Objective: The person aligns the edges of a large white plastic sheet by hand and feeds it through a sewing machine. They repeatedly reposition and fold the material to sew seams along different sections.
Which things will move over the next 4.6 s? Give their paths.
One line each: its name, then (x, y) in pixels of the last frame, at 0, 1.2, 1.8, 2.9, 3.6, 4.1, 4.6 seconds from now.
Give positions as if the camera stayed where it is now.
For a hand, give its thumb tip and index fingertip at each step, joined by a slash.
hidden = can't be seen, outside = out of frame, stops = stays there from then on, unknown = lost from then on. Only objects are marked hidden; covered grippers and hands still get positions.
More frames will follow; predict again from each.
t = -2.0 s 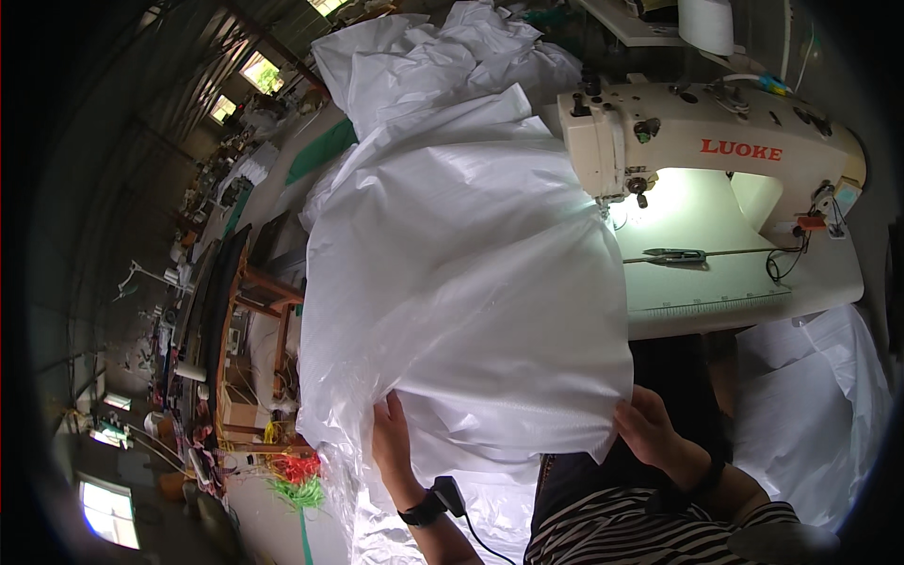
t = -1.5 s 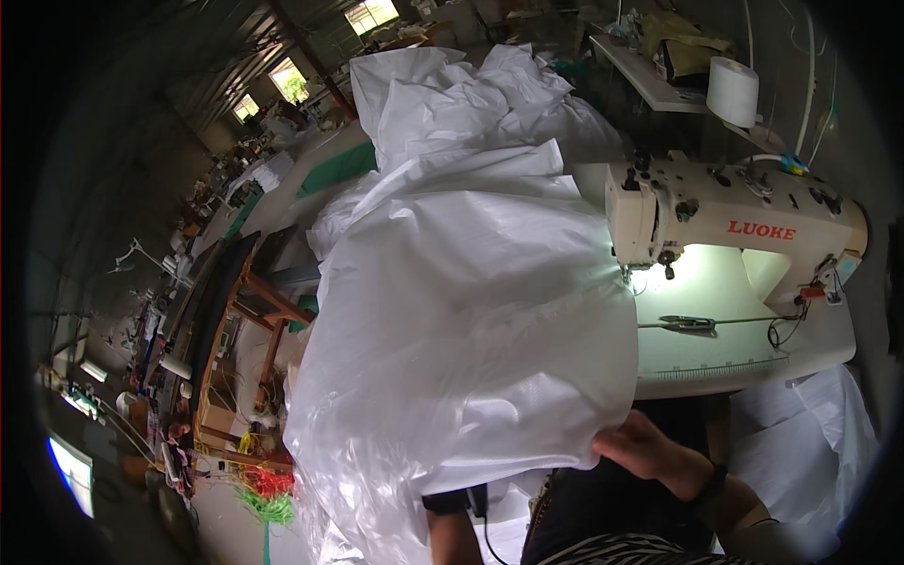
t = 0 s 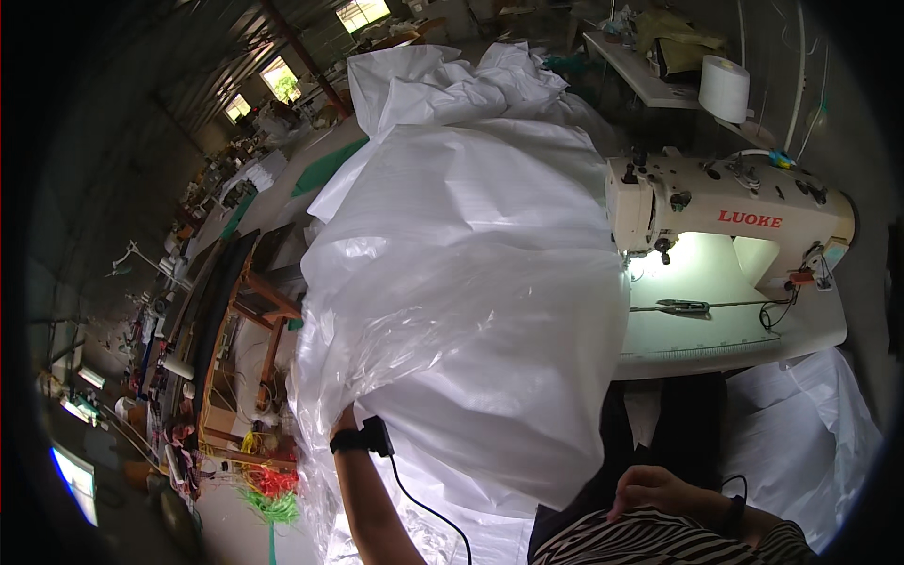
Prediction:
large white plastic sheet with clear liner: (466, 311) (475, 325) (497, 320) (512, 316) (480, 326) (487, 301) (495, 288)
left hand: (359, 399)/(354, 391) (413, 487)/(427, 468) (464, 506)/(467, 506) (471, 380)/(455, 355) (519, 349)/(526, 334) (374, 246)/(357, 213) (311, 187)/(319, 166)
right hand: (629, 489)/(620, 492) (594, 438)/(584, 425) (616, 461)/(625, 444) (644, 457)/(642, 460) (629, 413)/(630, 418) stops

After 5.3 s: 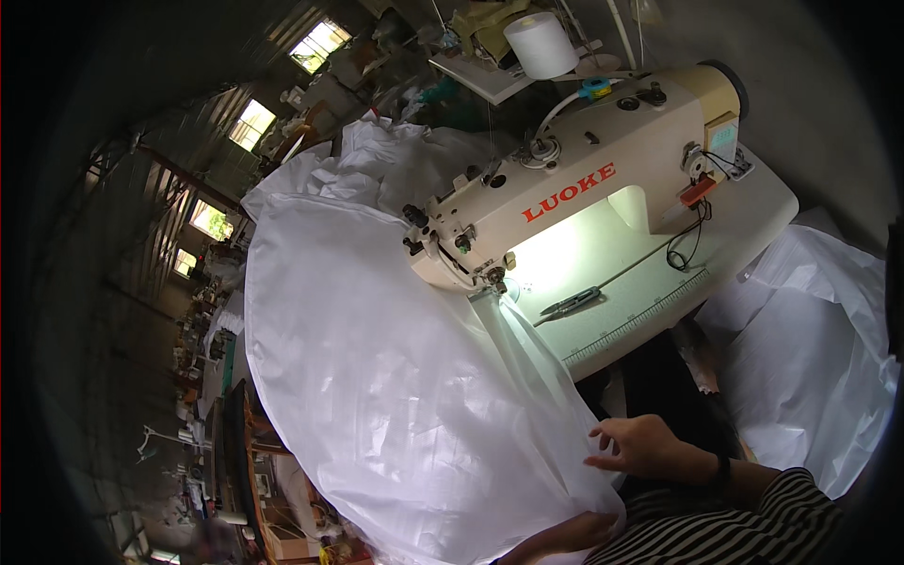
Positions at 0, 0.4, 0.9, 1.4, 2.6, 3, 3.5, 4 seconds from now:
left hand: (608, 538)/(610, 535) (469, 438)/(443, 404) (525, 344)/(513, 323) (525, 352)/(516, 323) (520, 338)/(512, 310) (521, 342)/(514, 310) (516, 347)/(513, 318) (510, 338)/(510, 315)
right hand: (589, 461)/(601, 436) (609, 453)/(609, 466) (614, 442)/(617, 447) (583, 416)/(578, 390) (535, 331)/(541, 326) (537, 331)/(534, 325) (521, 314)/(513, 302) (539, 352)/(527, 328)

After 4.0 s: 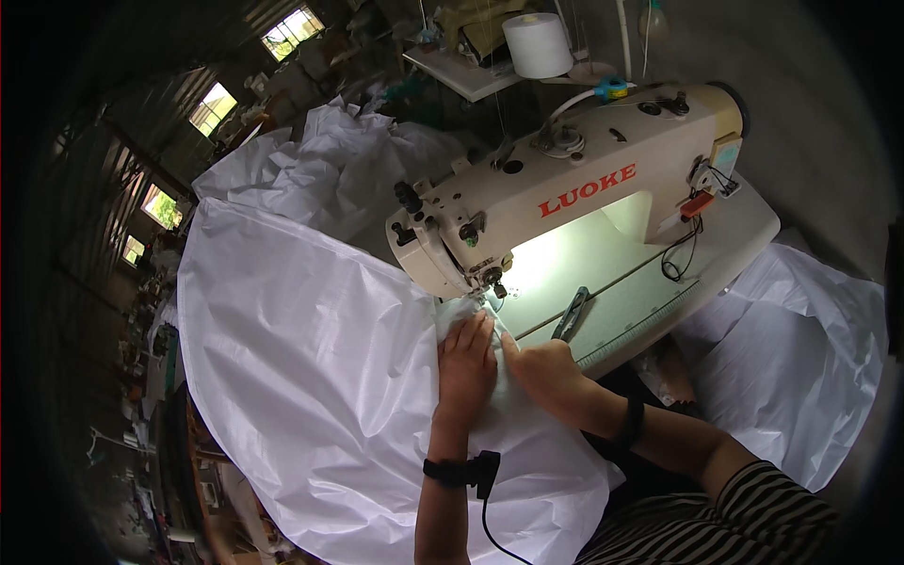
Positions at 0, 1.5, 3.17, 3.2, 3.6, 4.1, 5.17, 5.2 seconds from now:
large white plastic sheet with clear liner: (367, 388) (387, 395) (411, 445) (410, 445) (393, 442) stops
left hand: (489, 349)/(489, 323) (577, 480)/(549, 453) outside/(503, 563) outside/(524, 562) outside outside outside outside/(504, 563)
right hand: (522, 363)/(508, 337) (539, 379)/(533, 353) outside outside (562, 549)/(561, 538) (569, 521)/(572, 515) outside outside/(560, 561)

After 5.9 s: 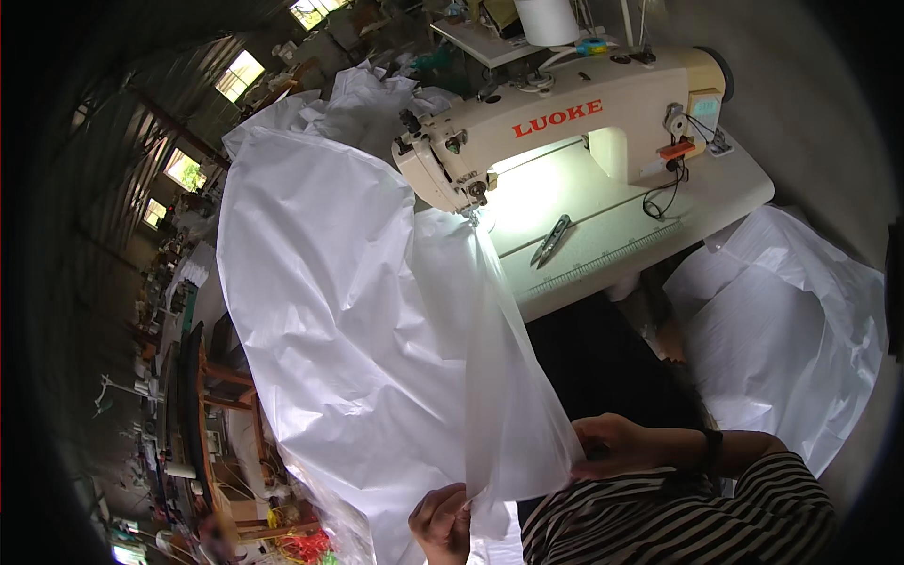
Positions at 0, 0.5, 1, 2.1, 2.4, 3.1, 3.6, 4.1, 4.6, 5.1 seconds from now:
large white plastic sheet with clear liner: (388, 332) (383, 344) (380, 338) (357, 301) (365, 299) (387, 312) (392, 321) (389, 338) (385, 345) (378, 345)
left hand: (468, 495)/(467, 493) (516, 496)/(518, 491) (549, 484)/(552, 478) (503, 334)/(508, 327) (494, 322)/(488, 297) (395, 431)/(390, 419) (454, 494)/(449, 483) (479, 491)/(472, 482) (435, 489)/(431, 486) (421, 487)/(413, 484)
right hand: (567, 463)/(563, 457) (565, 543)/(564, 530) (523, 437)/(514, 430) (506, 289)/(499, 265) (501, 267)/(500, 255) (540, 380)/(538, 364) (534, 497)/(539, 486) (516, 496)/(519, 481) (527, 466)/(538, 468) (518, 456)/(515, 441)

